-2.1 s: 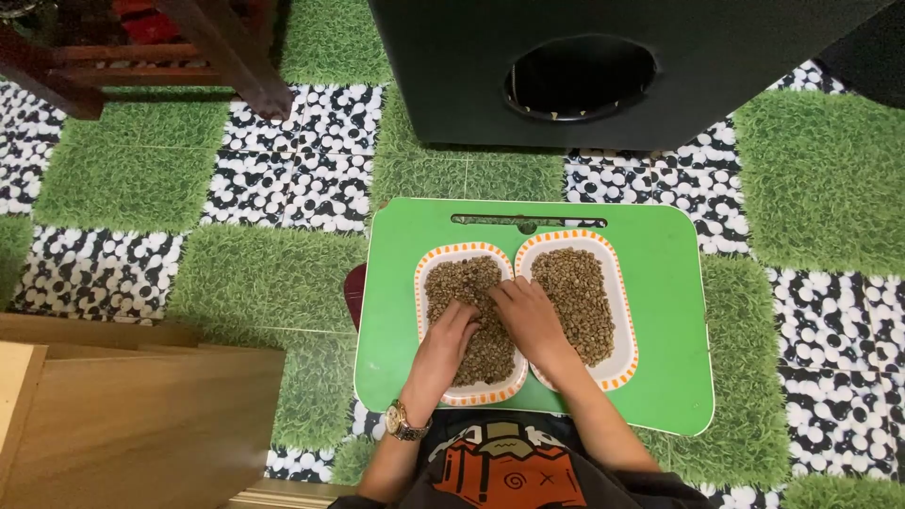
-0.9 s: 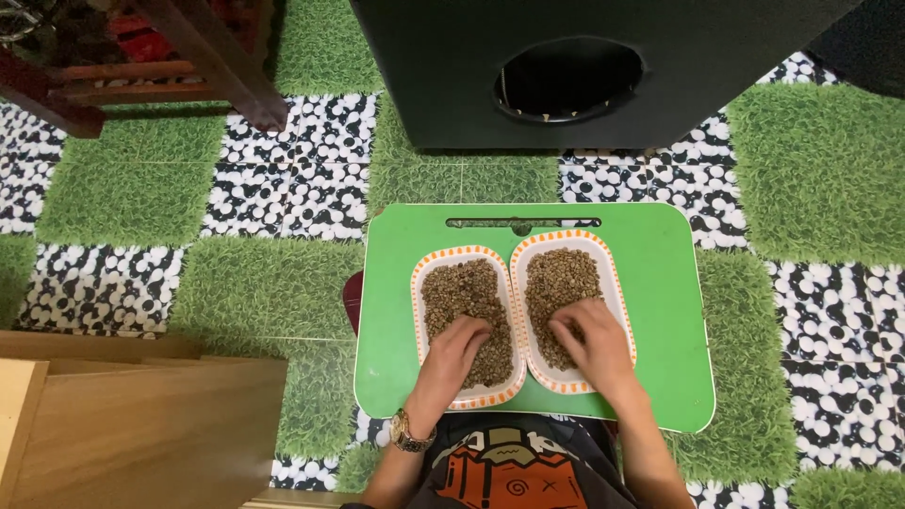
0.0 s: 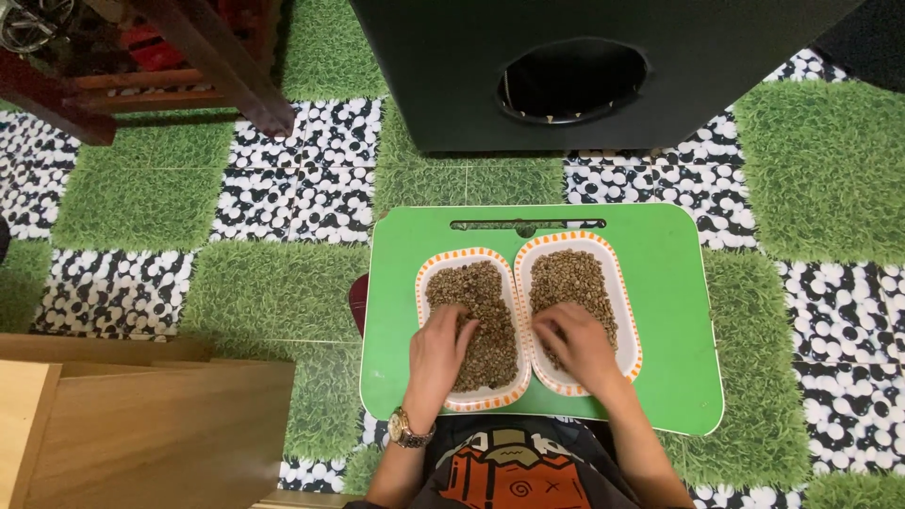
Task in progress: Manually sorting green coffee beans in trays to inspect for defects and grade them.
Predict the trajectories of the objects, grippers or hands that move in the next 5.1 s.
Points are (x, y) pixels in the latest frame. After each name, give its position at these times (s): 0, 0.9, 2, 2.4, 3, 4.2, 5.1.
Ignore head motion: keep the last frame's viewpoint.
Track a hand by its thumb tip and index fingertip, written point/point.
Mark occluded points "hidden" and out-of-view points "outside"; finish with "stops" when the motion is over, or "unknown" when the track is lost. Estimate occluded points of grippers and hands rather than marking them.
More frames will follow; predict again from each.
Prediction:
left hand: (476, 321)/(467, 313) (473, 328)/(465, 330) (468, 337)/(470, 335) (474, 336)/(471, 339) (482, 342)/(465, 345) (501, 357)/(502, 338) (482, 366)/(480, 349)
right hand: (536, 327)/(535, 324) (492, 333)/(494, 320) (486, 333)/(491, 332) (483, 332)/(490, 333) (493, 335)/(497, 332) (501, 352)/(505, 345) (544, 333)/(549, 317)

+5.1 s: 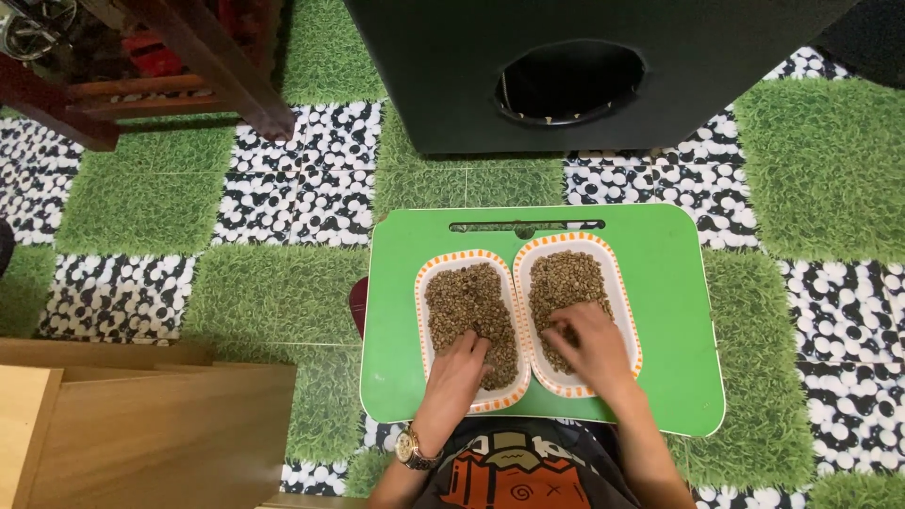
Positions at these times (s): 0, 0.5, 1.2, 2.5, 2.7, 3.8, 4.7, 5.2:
left hand: (484, 367)/(482, 351) (480, 355)/(482, 349) (482, 379)/(473, 360) (472, 369)/(473, 368) (476, 368)/(476, 366) (501, 364)/(507, 354) (494, 371)/(491, 359) (484, 363)/(481, 362)
right hand: (546, 334)/(551, 318) (499, 370)/(497, 348) (492, 357)/(492, 350) (557, 331)/(559, 323) (532, 340)/(535, 337) (508, 358)/(508, 353) (556, 337)/(562, 330) (498, 370)/(500, 351)

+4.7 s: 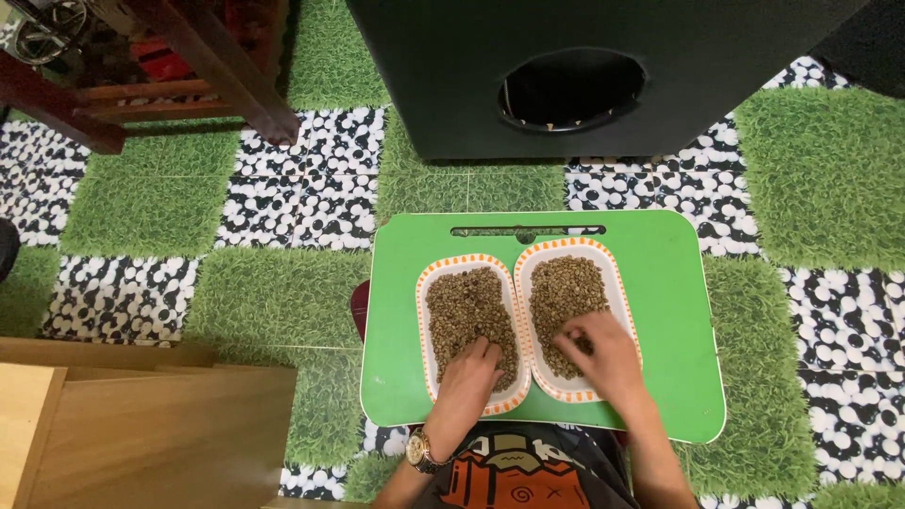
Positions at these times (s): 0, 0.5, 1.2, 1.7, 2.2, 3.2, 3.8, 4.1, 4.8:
left hand: (496, 373)/(494, 362) (487, 365)/(484, 364) (484, 361)/(481, 358) (493, 357)/(495, 351) (505, 353)/(510, 345) (514, 368)/(527, 353) (519, 370)/(518, 346) (525, 375)/(518, 347) (517, 371)/(519, 335)
right hand: (558, 340)/(564, 334) (500, 373)/(502, 354) (493, 363)/(497, 356) (532, 346)/(536, 341) (510, 362)/(519, 340) (525, 364)/(521, 342) (573, 327)/(576, 315) (532, 356)/(534, 352) (517, 361)/(522, 362)

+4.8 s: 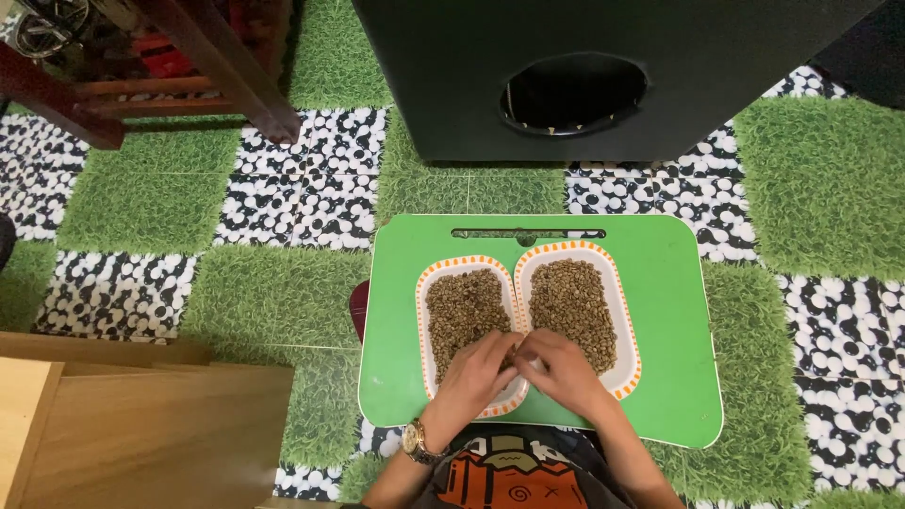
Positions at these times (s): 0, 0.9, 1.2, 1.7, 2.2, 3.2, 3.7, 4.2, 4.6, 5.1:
left hand: (518, 372)/(521, 336) (483, 306)/(498, 282) (480, 307)/(493, 284) (489, 295)/(490, 299) (488, 300)/(490, 297) (492, 299)/(492, 300) (491, 299)/(491, 300) (484, 293)/(491, 293) (500, 322)/(518, 312) (512, 328)/(527, 324)
right hand: (518, 362)/(523, 364) (570, 312)/(570, 303) (554, 295)/(552, 281) (539, 284)/(545, 260) (539, 280)/(546, 255) (536, 276)/(545, 251) (527, 280)/(534, 259) (545, 309)/(542, 308) (544, 311)/(545, 313) (535, 321)/(538, 325)

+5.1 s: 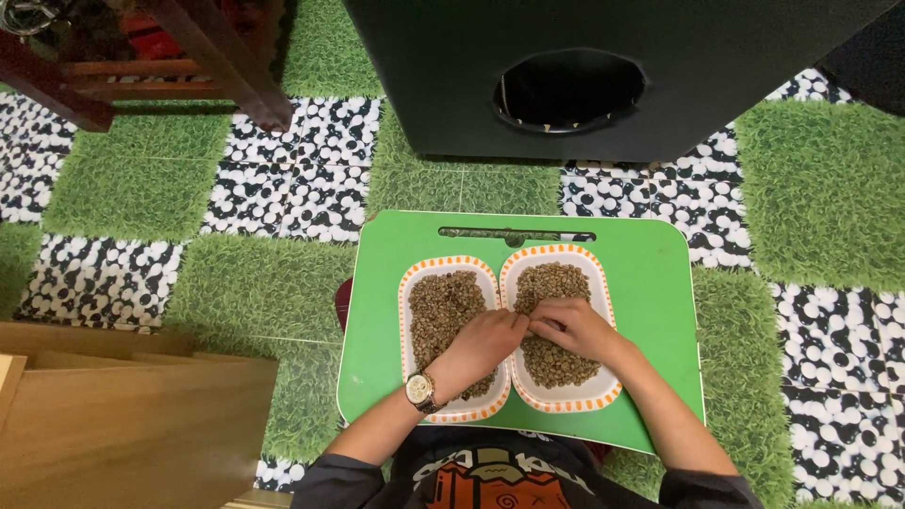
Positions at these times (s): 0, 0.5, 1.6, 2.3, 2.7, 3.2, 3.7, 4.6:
small pinch of green coffee beans: hidden hidden hidden hidden hidden (461, 340) (498, 345) (541, 319)
left hand: (506, 328)/(521, 325) (537, 344)/(525, 328) (463, 374)/(436, 358) (439, 375)/(456, 352) (460, 351)/(456, 354) (457, 348)/(462, 342) (495, 351)/(497, 342) (527, 328)/(536, 320)
right hand: (530, 322)/(533, 327) (532, 331)/(537, 336) (535, 324)/(534, 323) (534, 323)/(534, 321) (534, 324)/(533, 320) (534, 324)/(533, 321) (525, 349)/(522, 330) (540, 325)/(528, 317)

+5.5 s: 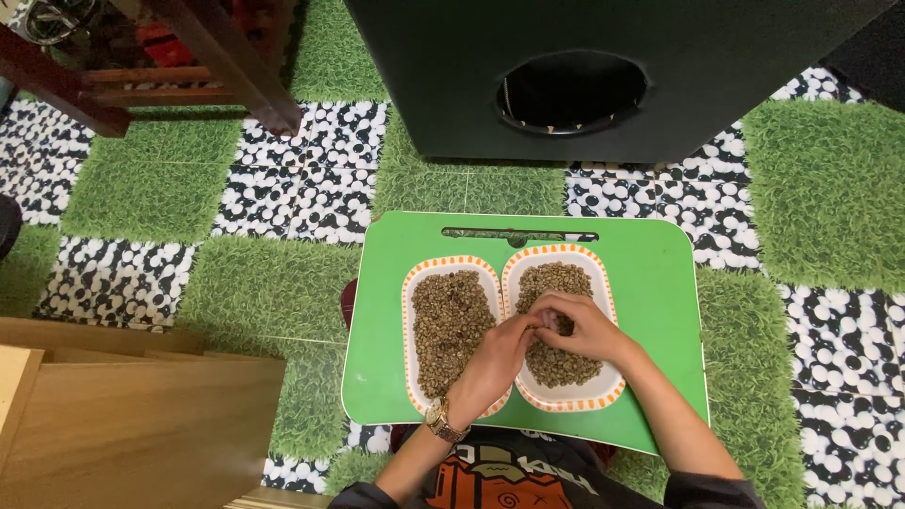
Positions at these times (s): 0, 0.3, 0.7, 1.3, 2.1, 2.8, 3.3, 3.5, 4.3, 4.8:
small pinch of green coffee beans: (544, 321) (545, 321) (547, 319) (546, 319) (551, 321) (556, 322) (555, 323) (555, 322) (564, 318) hidden
left hand: (527, 329)/(540, 322) (526, 331)/(538, 325) (529, 331)/(542, 319) (526, 339)/(542, 312) (530, 341)/(546, 318) (528, 343)/(556, 318) (529, 343)/(553, 314) (532, 340)/(554, 316) (542, 338)/(566, 319) (477, 376)/(454, 360)

